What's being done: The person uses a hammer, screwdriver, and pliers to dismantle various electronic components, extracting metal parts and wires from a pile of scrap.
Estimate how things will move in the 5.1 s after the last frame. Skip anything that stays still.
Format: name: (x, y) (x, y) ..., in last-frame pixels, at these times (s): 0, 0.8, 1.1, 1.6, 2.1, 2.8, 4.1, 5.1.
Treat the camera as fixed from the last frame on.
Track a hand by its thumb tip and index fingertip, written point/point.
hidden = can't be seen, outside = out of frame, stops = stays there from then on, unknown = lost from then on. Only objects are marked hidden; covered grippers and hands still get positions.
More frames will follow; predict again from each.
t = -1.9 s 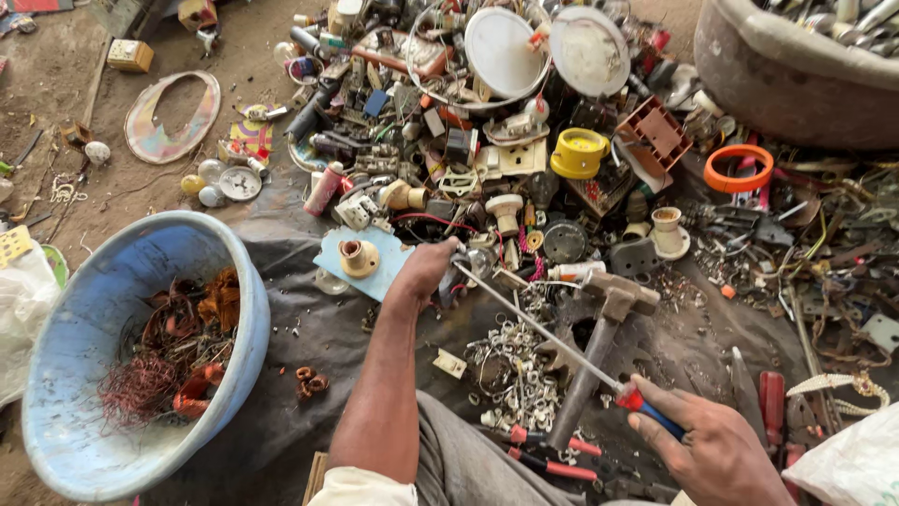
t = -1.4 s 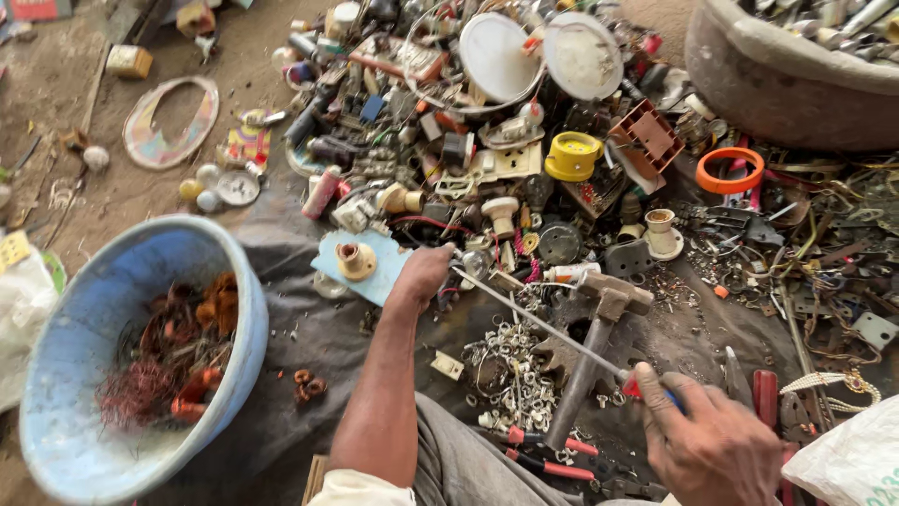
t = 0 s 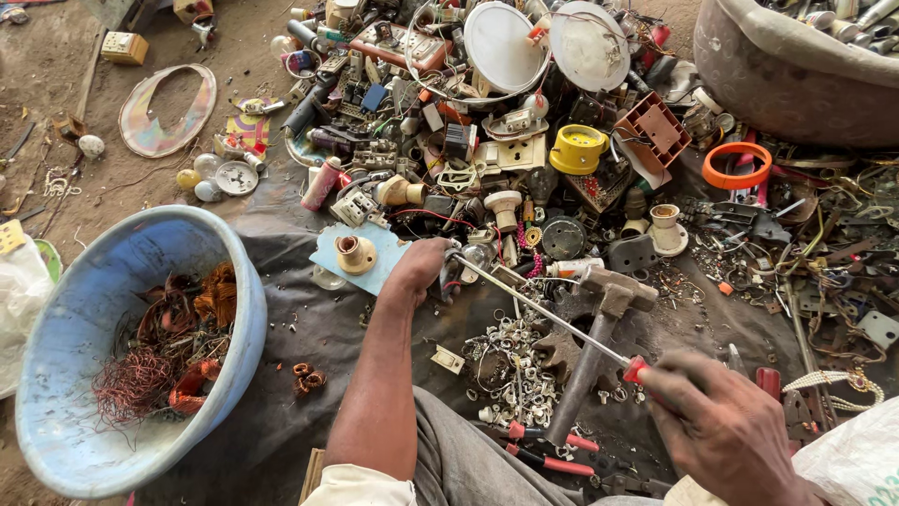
long screwdriver with red and blue handle: (579, 335) (578, 332) (582, 332) (586, 333) (587, 332) (586, 338) (617, 367) (674, 403)
round dark metal component with perforated face: (449, 270) (451, 270) (455, 271) (459, 272) (462, 273) (465, 274) (477, 290) (447, 288)
left hand: (446, 243)/(454, 261) (450, 241)/(461, 259) (455, 244)/(465, 262) (462, 244)/(468, 262) (467, 243)/(472, 261) (469, 245)/(475, 263) (484, 259)/(488, 282) (424, 266)/(454, 258)
right hand: (645, 406)/(645, 365) (643, 392)/(670, 360) (649, 390)/(684, 362) (652, 394)/(680, 353) (650, 394)/(675, 354) (646, 395)/(674, 359) (616, 381)/(634, 368) (668, 350)/(667, 335)

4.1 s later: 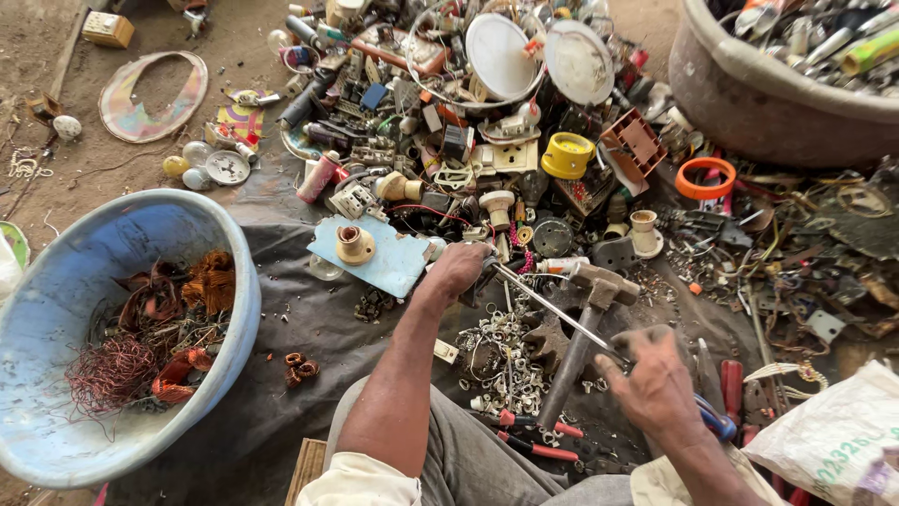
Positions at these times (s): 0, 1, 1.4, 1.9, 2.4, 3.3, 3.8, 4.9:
long screwdriver with red and blue handle: (607, 347) (658, 377) (667, 372) (673, 378) (645, 341) (556, 398) (551, 386) (539, 386)
round dark metal component with perforated face: (478, 274) (457, 266) (471, 285) (535, 276) (498, 313) (464, 244) (466, 236) (477, 243)
left hand: (486, 245)/(488, 268) (436, 244)/(464, 239) (469, 264)/(469, 254) (560, 286)/(544, 281) (466, 265)/(522, 273) (431, 209)/(476, 207) (435, 202)/(480, 202) (455, 206)/(494, 211)
right hand: (606, 359)/(621, 348) (655, 329)/(654, 316) (657, 346)/(650, 339) (647, 370)/(640, 361) (624, 369)/(627, 366) (589, 464)/(565, 424) (578, 441)/(554, 412) (572, 444)/(551, 420)

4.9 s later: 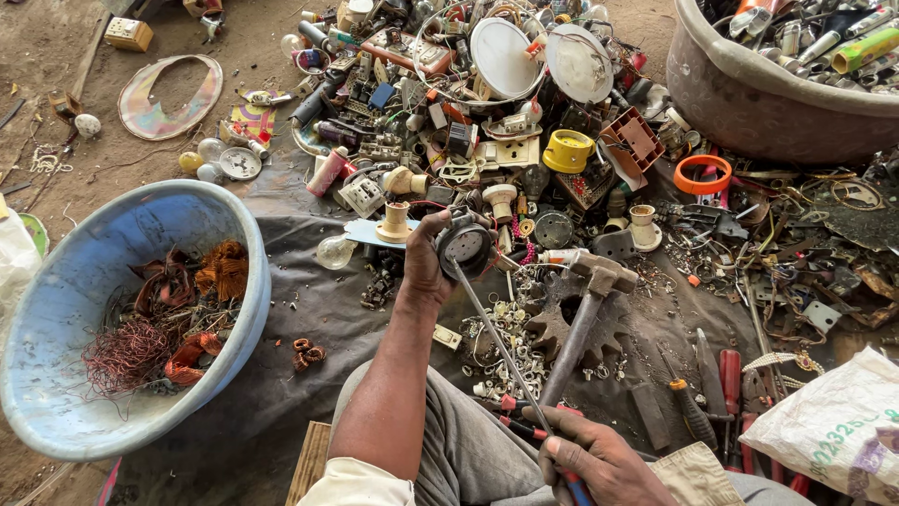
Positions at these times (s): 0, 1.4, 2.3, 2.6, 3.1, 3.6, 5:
long screwdriver with red and blue handle: (523, 384) (564, 407) (562, 394) (584, 394) (585, 379) (595, 373) (603, 380)
round dark metal component with perforated face: (465, 246) (471, 275) (471, 286) (470, 283) (471, 281) (473, 281) (482, 289)
left hand: (444, 211)/(481, 217) (481, 249)/(482, 275) (483, 267)/(468, 292) (478, 255)/(471, 272) (478, 255)/(470, 266) (478, 255)/(472, 270) (489, 260)/(485, 275)
right hand: (553, 437)/(534, 417) (588, 437)/(555, 422) (584, 429)/(583, 409) (590, 404)/(597, 400) (583, 390)/(593, 386) (586, 380)/(607, 367) (575, 374)/(594, 367)

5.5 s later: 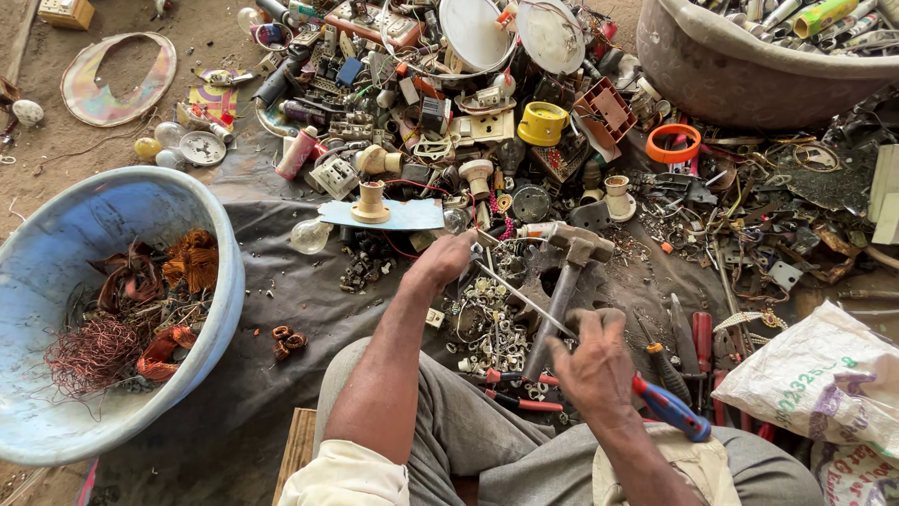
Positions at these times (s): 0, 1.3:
long screwdriver with red and blue handle: (583, 344) (606, 311)
round dark metal component with perforated face: (465, 261) (441, 214)
left hand: (469, 235)/(465, 246) (414, 175)/(453, 181)
right hand: (553, 339)/(576, 320) (581, 330)/(590, 291)

